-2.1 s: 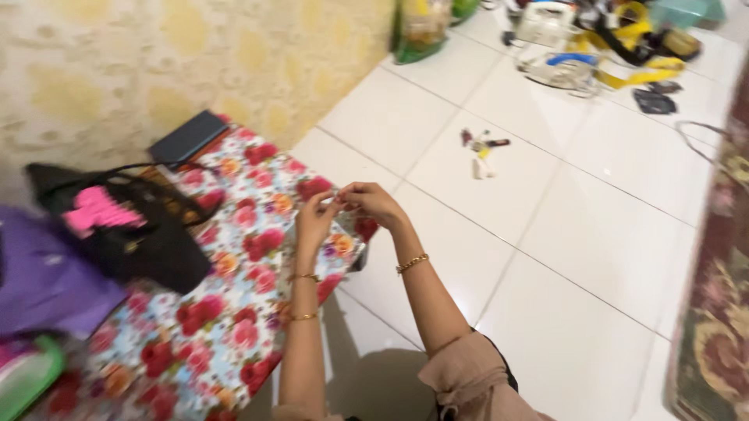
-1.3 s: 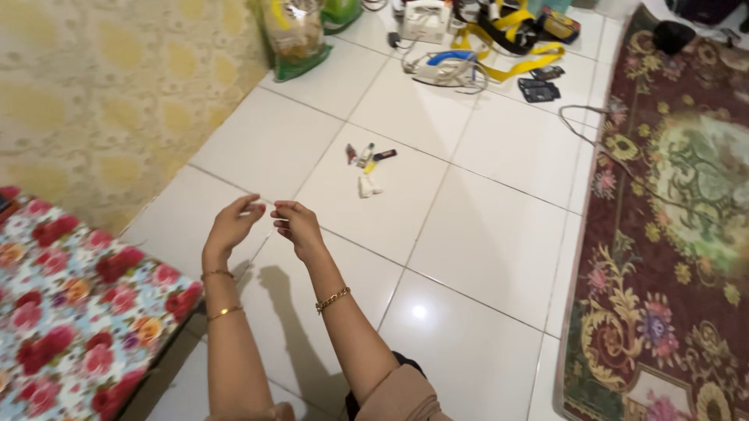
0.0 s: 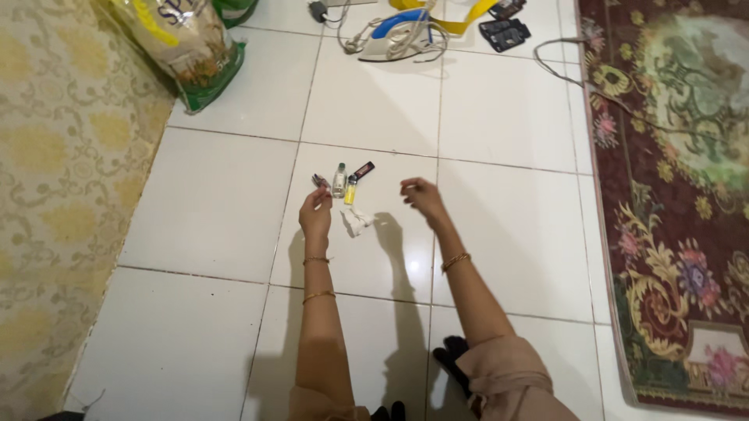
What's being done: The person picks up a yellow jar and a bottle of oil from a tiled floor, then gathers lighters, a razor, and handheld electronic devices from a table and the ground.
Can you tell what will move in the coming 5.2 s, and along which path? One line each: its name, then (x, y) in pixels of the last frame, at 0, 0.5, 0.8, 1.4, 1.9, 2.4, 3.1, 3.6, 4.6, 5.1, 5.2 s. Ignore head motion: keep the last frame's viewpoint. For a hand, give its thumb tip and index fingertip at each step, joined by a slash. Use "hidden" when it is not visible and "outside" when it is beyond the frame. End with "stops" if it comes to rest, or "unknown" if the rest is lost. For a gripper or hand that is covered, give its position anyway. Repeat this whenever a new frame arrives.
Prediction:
small clear bottle with green cap: (339, 181) (339, 181) (339, 181) (339, 181) (339, 181) (362, 178) (328, 197) (279, 223) outside outside outside
small blue razor with red and white packet: (321, 182) (321, 182) (341, 187) (329, 223) (315, 229) (314, 245) (302, 246) (266, 275) outside outside outside
left hand: (329, 198)/(326, 189) (323, 212)/(319, 203) (319, 219)/(316, 214) (338, 227)/(317, 228) (319, 228)/(321, 225) (313, 244)/(316, 240) (301, 247)/(310, 241) (254, 291)/(279, 269) outside outside outside
right hand: (406, 189)/(403, 186) (351, 195)/(349, 183) (344, 201)/(343, 193) (342, 230)/(347, 222) (346, 222)/(339, 224) (366, 187)/(374, 178) (340, 199)/(339, 201) (299, 228)/(292, 228) outside outside outside

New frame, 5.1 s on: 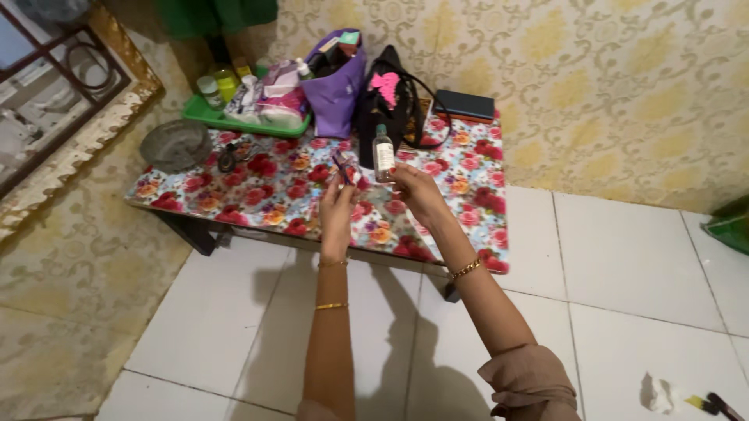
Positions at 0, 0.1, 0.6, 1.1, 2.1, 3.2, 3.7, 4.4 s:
small clear bottle with green cap: (383, 154) (358, 156) (250, 157) (229, 142) (252, 100) (214, 95) stops
small blue razor with red and white packet: (345, 170) (322, 167) (245, 182) (215, 161) (211, 111) hidden (226, 96) hidden
left hand: (351, 186)/(345, 170) (328, 182)/(320, 168) (251, 191)/(249, 184) (221, 176)/(217, 167) (212, 116)/(207, 114) (207, 109)/(210, 103) (220, 99)/(222, 93) (399, 145)/(406, 141)
right hand: (395, 170)/(389, 168) (372, 174)/(367, 170) (267, 174)/(264, 168) (241, 162)/(237, 152) (252, 118)/(257, 106) (214, 110)/(219, 97) (226, 102)/(226, 92) (381, 149)/(379, 149)

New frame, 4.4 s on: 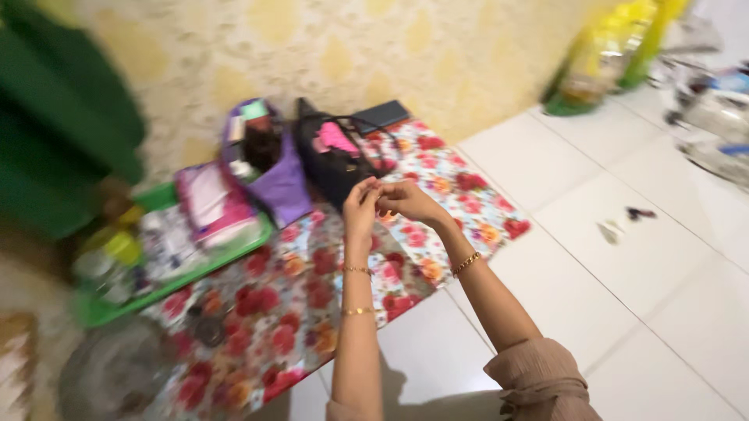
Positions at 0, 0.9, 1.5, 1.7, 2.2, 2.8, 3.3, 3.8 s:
crumpled white tissue: (611, 230) (611, 230) (611, 230) (611, 230) (611, 230) (611, 230) (609, 214) (587, 234)
left hand: (375, 189)/(376, 181) (516, 211)/(516, 204) (586, 223)/(582, 216) (602, 224)/(597, 221) (653, 216)/(654, 213) (618, 196)/(615, 193) (584, 194)/(579, 191) (593, 235)/(593, 221)
right hand: (376, 204)/(372, 205) (569, 209)/(560, 211) (630, 221)/(624, 216) (685, 235)/(679, 230) outside (682, 208)/(677, 206) (620, 214)/(625, 203) (597, 219)/(593, 222)

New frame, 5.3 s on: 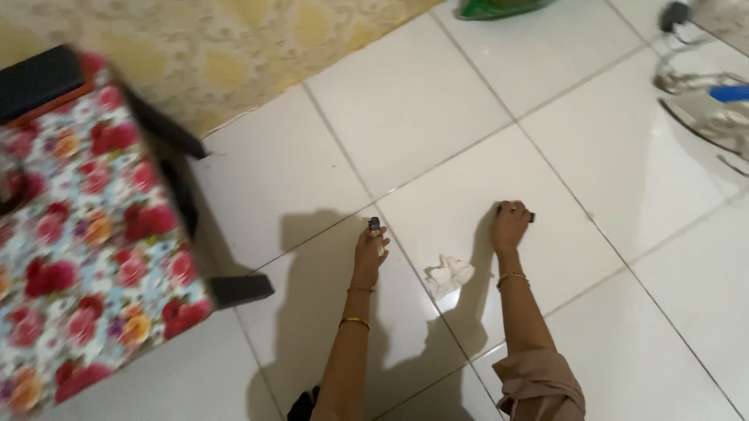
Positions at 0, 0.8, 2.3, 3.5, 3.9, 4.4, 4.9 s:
yellow lighter: (376, 232) hidden hidden outside outside outside outside
black lighter with red label: (522, 214) (323, 284) outside outside outside outside outside
crumpled white tissue: (448, 276) (448, 276) outside outside outside outside outside
left hand: (381, 239)/(378, 227) (337, 285)/(332, 279) outside outside outside outside outside
right hand: (501, 213)/(504, 204) (338, 258)/(339, 264) outside outside outside outside outside

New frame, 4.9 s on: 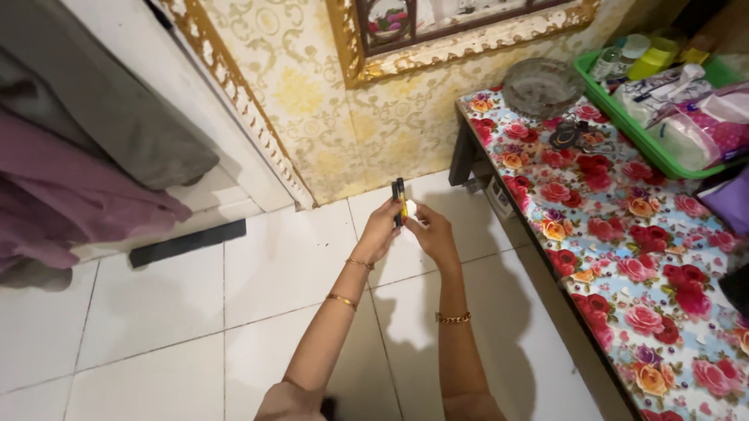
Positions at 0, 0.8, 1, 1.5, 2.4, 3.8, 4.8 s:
yellow lighter: (403, 202) (546, 179) (566, 161) (579, 145) (606, 97) hidden hidden
black lighter with red label: (396, 199) (532, 183) (549, 167) (567, 157) (587, 111) (647, 76) (644, 82)
crumpled white tissue: (411, 209) (552, 194) (570, 178) (579, 155) (589, 147) (585, 140) (585, 140)
left hand: (399, 202)/(407, 198) (532, 197)/(535, 174) (549, 177)/(552, 155) (557, 173)/(565, 140) (592, 120)/(592, 100) (641, 81)/(649, 66) (636, 88)/(644, 72)
right hand: (405, 220)/(410, 212) (534, 193)/(555, 182) (551, 174)/(568, 164) (563, 149)/(580, 139) (592, 134)/(580, 141) (590, 125)/(586, 125) (589, 123)/(584, 132)

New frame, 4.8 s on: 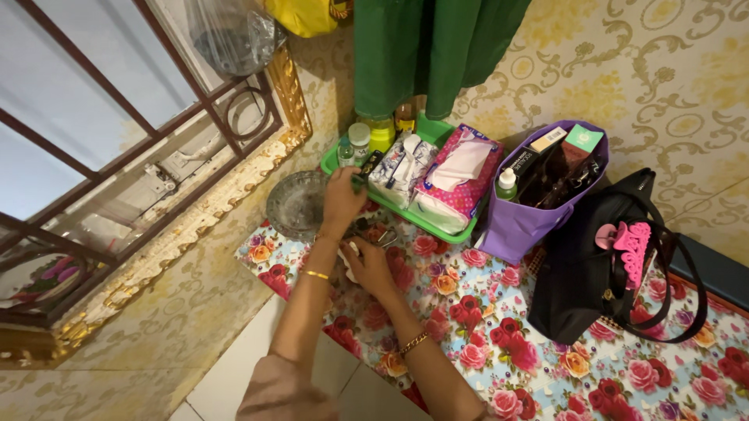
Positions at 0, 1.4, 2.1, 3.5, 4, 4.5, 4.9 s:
crumpled white tissue: (351, 260) (402, 228) (595, 400) outside outside outside outside
left hand: (363, 184)/(359, 171) (371, 250)/(368, 227) (364, 249)/(363, 233) outside outside outside outside
right hand: (344, 245)/(347, 249) (384, 257)/(400, 233) outside/(586, 405) outside outside outside outside

